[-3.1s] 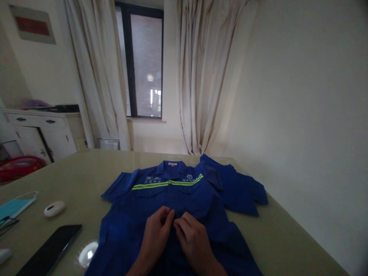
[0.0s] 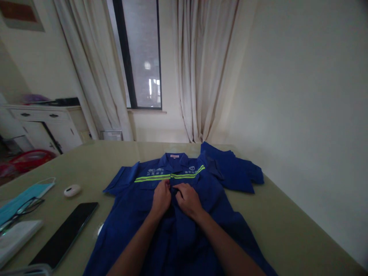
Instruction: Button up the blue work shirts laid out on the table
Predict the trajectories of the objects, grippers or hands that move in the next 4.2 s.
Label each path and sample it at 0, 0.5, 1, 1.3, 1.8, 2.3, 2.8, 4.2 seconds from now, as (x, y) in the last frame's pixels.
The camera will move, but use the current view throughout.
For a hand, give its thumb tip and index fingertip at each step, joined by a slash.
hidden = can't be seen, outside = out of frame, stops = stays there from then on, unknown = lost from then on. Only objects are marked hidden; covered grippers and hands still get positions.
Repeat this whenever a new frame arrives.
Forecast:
left hand: (167, 185)/(172, 182) (171, 177)/(171, 177) (168, 177)/(170, 177) (168, 175)/(171, 176) (169, 175)/(172, 175) (168, 175)/(170, 175) (169, 175)/(172, 174) (173, 209)/(177, 194)
right hand: (177, 192)/(172, 188) (174, 180)/(174, 181) (173, 180)/(171, 181) (173, 177)/(172, 179) (173, 178)/(173, 178) (173, 177)/(172, 177) (174, 177)/(172, 177) (174, 168)/(173, 176)

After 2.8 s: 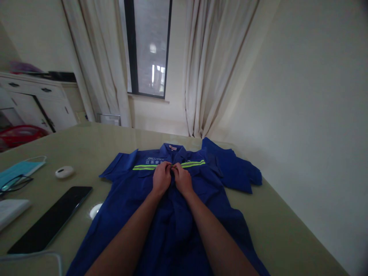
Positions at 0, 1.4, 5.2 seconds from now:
blue work shirt with thin reflective stripes: (171, 203) (172, 199) (115, 151)
blue work shirt with wide reflective stripes: (234, 168) (234, 168) (183, 197)
left hand: (169, 166)/(172, 165) (171, 200)/(175, 186) (171, 188)/(164, 172)
right hand: (173, 168)/(171, 169) (174, 160)/(172, 167) (205, 240)/(201, 221)

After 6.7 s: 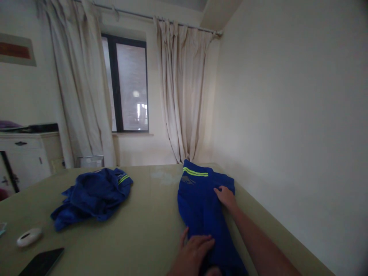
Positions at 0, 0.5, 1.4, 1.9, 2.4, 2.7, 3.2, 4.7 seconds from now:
blue work shirt with wide reflective stripes: (204, 211) (200, 207) (190, 221) (177, 221) (172, 213) (172, 212) (168, 214) (176, 207)
left hand: (204, 252)/(212, 238) (204, 255)/(208, 263) (133, 211)/(133, 216) (145, 209)/(141, 202) (132, 182)/(128, 175) (152, 202)/(150, 193) (159, 211)/(162, 202) (175, 237)/(174, 232)
right hand: (215, 188)/(217, 187) (163, 186)/(160, 171) (220, 207)/(219, 204) (212, 206)/(209, 199) (213, 204)/(210, 202) (187, 190)/(189, 186) (168, 196)/(171, 186) (181, 237)/(177, 234)

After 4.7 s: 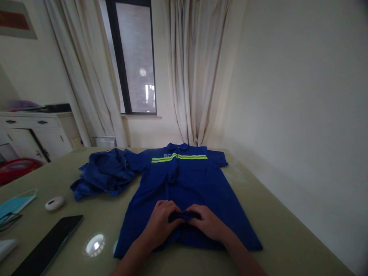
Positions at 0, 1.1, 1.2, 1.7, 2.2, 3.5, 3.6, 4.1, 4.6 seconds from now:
left hand: (182, 219)/(181, 214) (182, 222)/(185, 213) (183, 221)/(184, 216) (177, 217)/(184, 213) (177, 215)/(182, 216) (180, 215)/(187, 211) (180, 217)/(186, 212) (181, 218)/(187, 214) (186, 227)/(189, 227)
right hand: (188, 220)/(184, 216) (189, 212)/(189, 214) (188, 213)/(189, 215) (187, 218)/(187, 222) (184, 213)/(188, 219) (186, 206)/(188, 214) (185, 206)/(187, 214) (185, 206)/(185, 213) (190, 199)/(191, 205)

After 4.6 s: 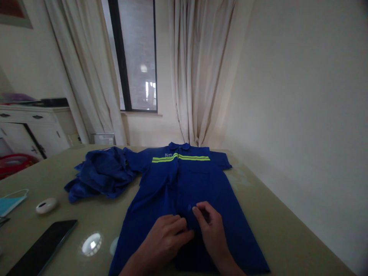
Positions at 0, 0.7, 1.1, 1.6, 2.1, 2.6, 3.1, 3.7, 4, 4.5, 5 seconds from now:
blue work shirt with wide reflective stripes: (184, 198) (182, 205) (183, 204) (184, 205) (184, 203) (183, 201) (183, 199) (183, 201) (183, 202) (186, 203) (187, 204)
left hand: (190, 236)/(192, 236) outside/(186, 275) (179, 222)/(184, 220) (179, 224)/(187, 219) (181, 218)/(188, 218) (182, 210)/(183, 219) (182, 209)/(183, 217) (181, 222)/(187, 219) (182, 221)/(186, 224) (194, 243)/(195, 252) (186, 204)/(186, 207)
right hand: (194, 206)/(195, 211) (181, 222)/(180, 214) (190, 219)/(187, 218) (195, 210)/(189, 213) (192, 219)/(187, 218) (189, 216)/(186, 219) (188, 218)/(185, 223) (193, 218)/(189, 219) (202, 214)/(192, 207) (193, 211)/(188, 207) (192, 212)/(188, 208)

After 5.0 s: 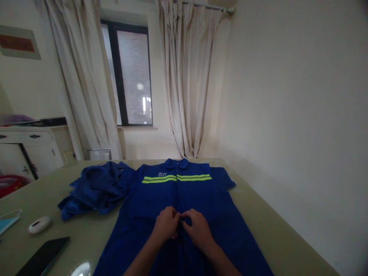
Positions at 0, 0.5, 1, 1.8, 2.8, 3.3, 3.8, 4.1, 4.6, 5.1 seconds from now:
blue work shirt with wide reflective stripes: (179, 214) (178, 211) (177, 209) (179, 214) (179, 213) (178, 215) (179, 217) (179, 222) stops
left hand: (179, 214)/(178, 217) (180, 209)/(180, 214) (179, 210)/(181, 212) (179, 221)/(184, 216) (177, 203)/(178, 207) (176, 198)/(178, 203) (178, 209)/(181, 209) (177, 217)/(179, 218) (174, 204)/(176, 210) (179, 199)/(181, 206)
right hand: (185, 222)/(180, 218) (184, 219)/(181, 218) (184, 216)/(181, 220) (189, 215)/(184, 207) (182, 212)/(180, 210) (182, 206)/(179, 206) (187, 205)/(182, 200) (185, 215)/(182, 212) (180, 209)/(179, 209) (182, 204)/(180, 207)

